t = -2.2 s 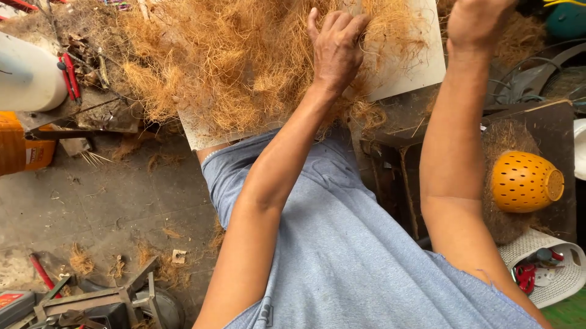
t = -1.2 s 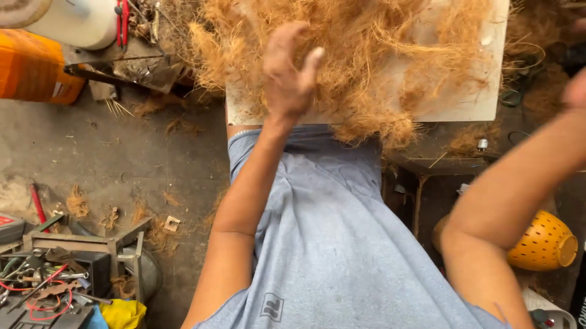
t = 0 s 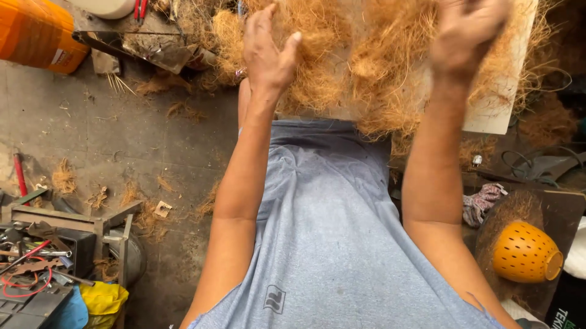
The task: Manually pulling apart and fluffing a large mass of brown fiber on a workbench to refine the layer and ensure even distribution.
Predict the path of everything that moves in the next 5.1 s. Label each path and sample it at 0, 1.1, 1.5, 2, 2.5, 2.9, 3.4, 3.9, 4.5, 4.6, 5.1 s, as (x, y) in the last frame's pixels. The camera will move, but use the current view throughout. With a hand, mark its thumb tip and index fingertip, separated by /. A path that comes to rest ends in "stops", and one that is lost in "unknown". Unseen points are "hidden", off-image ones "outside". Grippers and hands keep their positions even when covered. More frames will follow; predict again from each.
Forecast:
mass of brown coconut fiber: (366, 53) (373, 42) (376, 47) (396, 47) (389, 49) (390, 43) (399, 50) (403, 50) (391, 52) (384, 48) (383, 53)
left hand: (297, 33)/(276, 7) (320, 69)/(319, 47) (336, 63)/(337, 69) (304, 70)/(305, 76) (265, 26)/(247, 6) (279, 15)/(280, 23) (305, 28)/(308, 34) (301, 23)/(302, 20) (277, 26)/(266, 11) (311, 60)/(305, 65) (314, 61)/(313, 62)
right hand: outside outside (355, 58)/(364, 55) (442, 21)/(449, 26) (457, 15)/(468, 10) (378, 49)/(383, 31) (347, 1)/(345, 8) (362, 2)/(359, 4) (382, 10)/(387, 6) (371, 35)/(373, 42) (322, 66)/(318, 58)

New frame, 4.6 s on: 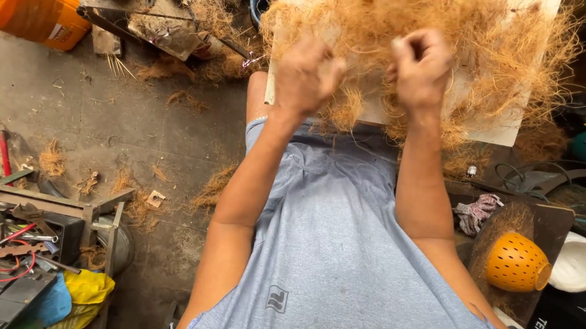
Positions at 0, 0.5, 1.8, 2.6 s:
left hand: (336, 58)/(329, 63) (337, 60)/(336, 60) (321, 65)/(303, 32) (330, 75)/(308, 39)
right hand: (401, 38)/(402, 45) (344, 66)/(341, 57) (377, 50)/(382, 50) (351, 63)/(353, 60)

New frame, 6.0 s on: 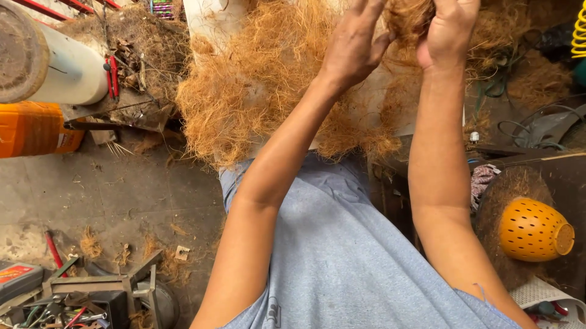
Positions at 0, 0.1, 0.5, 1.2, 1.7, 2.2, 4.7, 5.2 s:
left hand: (392, 34)/outside (387, 24)/(384, 30) (353, 11)/outside (369, 27)/(370, 33) (382, 17)/(383, 20) (355, 13)/(359, 23) (360, 46)/(370, 28) (375, 31)/(375, 12)

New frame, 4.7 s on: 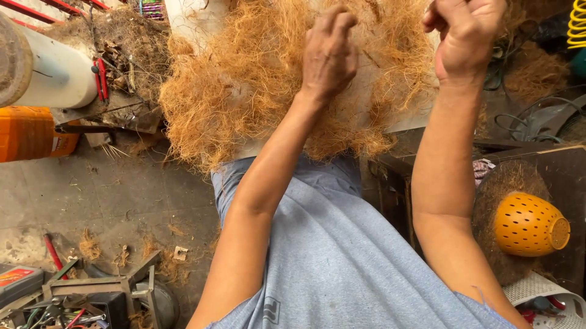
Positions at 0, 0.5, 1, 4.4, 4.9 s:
mass of brown coconut fiber: (275, 80) (273, 83) (270, 82) (279, 82) (287, 82)
left hand: (344, 40)/(353, 22) (360, 25)/(359, 5) (360, 19)/(358, 27) unknown
right hand: outside/(441, 3) (377, 19)/(379, 6) (369, 17)/(371, 20) unknown

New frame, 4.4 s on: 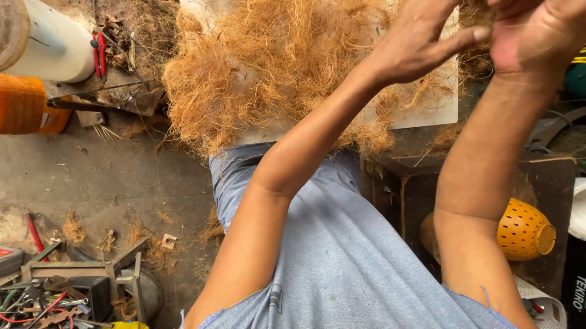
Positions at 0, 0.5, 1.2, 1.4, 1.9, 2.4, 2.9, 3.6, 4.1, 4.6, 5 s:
mass of brown coconut fiber: (284, 69) (292, 69) (299, 74) (300, 75) (305, 71) (297, 79) (301, 77) (303, 75) (303, 75) (310, 53) (313, 46)

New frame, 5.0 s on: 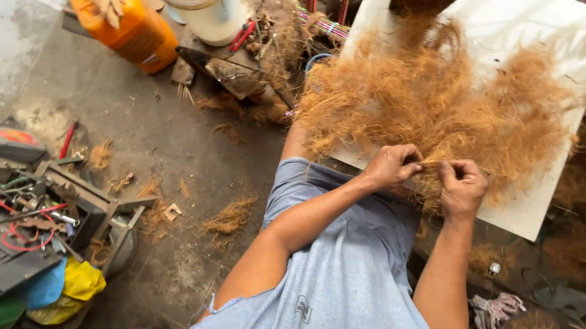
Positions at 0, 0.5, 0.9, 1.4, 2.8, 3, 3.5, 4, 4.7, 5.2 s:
mass of brown coconut fiber: (430, 114) (425, 107) (431, 108) (435, 110) (441, 119) (437, 119) (439, 117) (423, 112) (410, 102) (416, 110)
left hand: (422, 168)/(419, 165) (409, 155)/(414, 152) (416, 142)/(416, 146) (417, 158)/(415, 161) (344, 122)/(333, 103) (327, 122)/(317, 103) (370, 104)/(356, 79) (350, 72)/(337, 57) (374, 12)/(377, 13) (344, 19)/(339, 10)
right hand: (441, 160)/(446, 165) (491, 149)/(494, 170) (439, 151)/(440, 152) (444, 148)/(442, 151) (356, 131)/(356, 126) (420, 130)/(419, 128) (414, 116)/(404, 107) (422, 36)/(459, 23) (429, 42)/(416, 30) (443, 49)/(441, 33)

